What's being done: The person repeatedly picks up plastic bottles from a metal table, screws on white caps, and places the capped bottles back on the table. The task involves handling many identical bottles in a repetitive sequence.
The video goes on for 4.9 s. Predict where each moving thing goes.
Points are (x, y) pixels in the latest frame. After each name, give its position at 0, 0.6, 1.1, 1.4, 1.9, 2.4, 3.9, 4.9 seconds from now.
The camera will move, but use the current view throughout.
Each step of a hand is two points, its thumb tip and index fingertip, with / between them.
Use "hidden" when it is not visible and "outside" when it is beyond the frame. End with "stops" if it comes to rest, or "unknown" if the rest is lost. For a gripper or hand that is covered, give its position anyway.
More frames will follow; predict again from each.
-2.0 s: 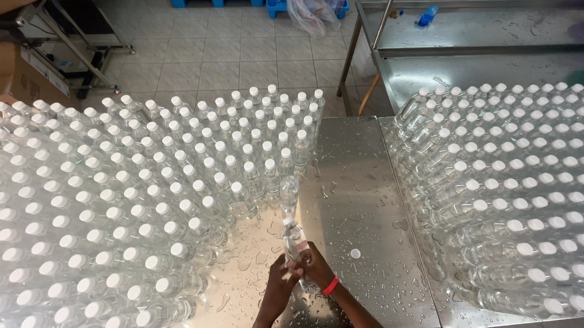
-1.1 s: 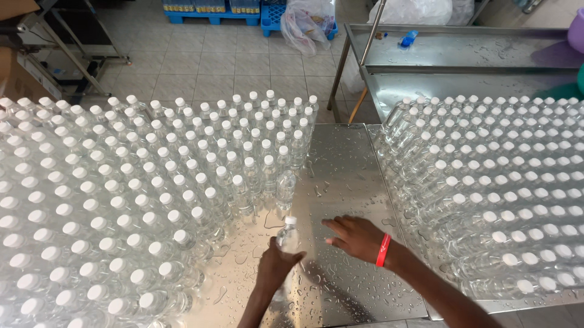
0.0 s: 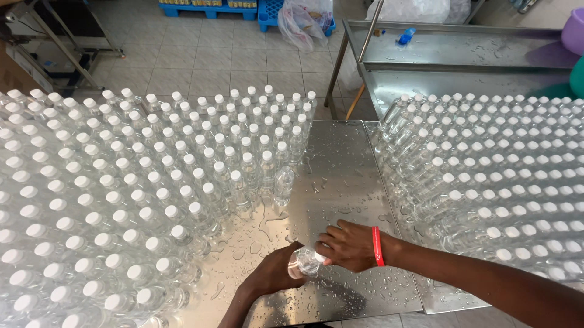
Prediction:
clear plastic bottle with white cap: (301, 264) (321, 264) (342, 291) (349, 274) (361, 275) (426, 252) (443, 219) (443, 219)
clear plastic bottle with white cap: (295, 149) (295, 149) (295, 149) (295, 149) (295, 149) (295, 149) (315, 184) (293, 256)
left hand: (307, 286)/(306, 262) (323, 287)/(321, 263) (341, 320)/(348, 282) (352, 300)/(357, 279) (359, 288)/(372, 272) (419, 286)/(418, 241) unknown
right hand: (325, 268)/(323, 250) (346, 271)/(345, 249) (364, 309)/(368, 283) (363, 266)/(374, 272) (391, 272)/(391, 284) (434, 256)/(434, 257) (306, 194)/(318, 179) (286, 254)/(286, 253)

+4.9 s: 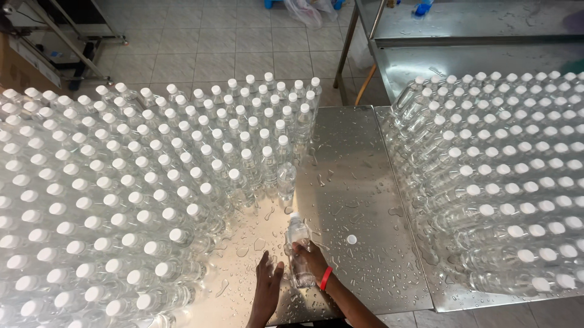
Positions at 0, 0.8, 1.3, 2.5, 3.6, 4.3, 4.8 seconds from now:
clear plastic bottle with white cap: (300, 251) (306, 249) (318, 267) (388, 281) (457, 255) (465, 225) (465, 225)
left hand: (281, 269)/(267, 257) (319, 276)/(309, 244) (322, 296)/(318, 270) (390, 303)/(393, 283) (422, 220)/(420, 214) (389, 245)/(381, 231) unknown
right hand: (293, 249)/(294, 247) (328, 259)/(318, 232) (334, 283)/(343, 262) (415, 270)/(425, 289) (463, 252)/(492, 244) (427, 245)/(448, 235) (295, 130)/(317, 106)

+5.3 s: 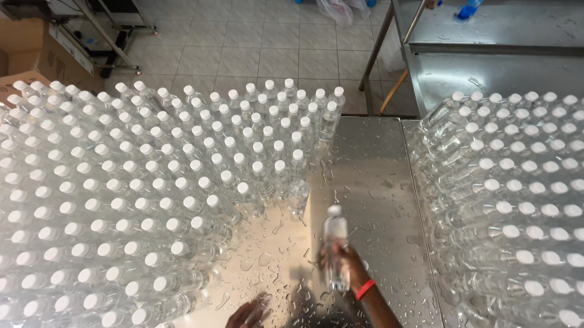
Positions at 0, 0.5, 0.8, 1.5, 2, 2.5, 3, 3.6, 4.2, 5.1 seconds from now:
clear plastic bottle with white cap: (336, 249) (289, 265) (286, 268) (301, 245) (291, 273) (285, 278) (277, 279) (312, 309) (313, 300) outside
left hand: (250, 327)/(253, 304) (259, 319)/(261, 303) (257, 316)/(260, 301) (278, 289)/(279, 264) (268, 301)/(268, 283) (279, 295)/(275, 277) (308, 287)/(289, 240) outside/(315, 302) (314, 310)/(319, 289) outside/(343, 322)
right hand: (335, 253)/(325, 246) (282, 267)/(279, 267) (278, 270)/(275, 267) (289, 272)/(300, 227) (280, 272)/(280, 276) (276, 283)/(277, 273) (271, 325)/(295, 261) (343, 317)/(338, 297) (353, 294)/outside outside/(363, 308)

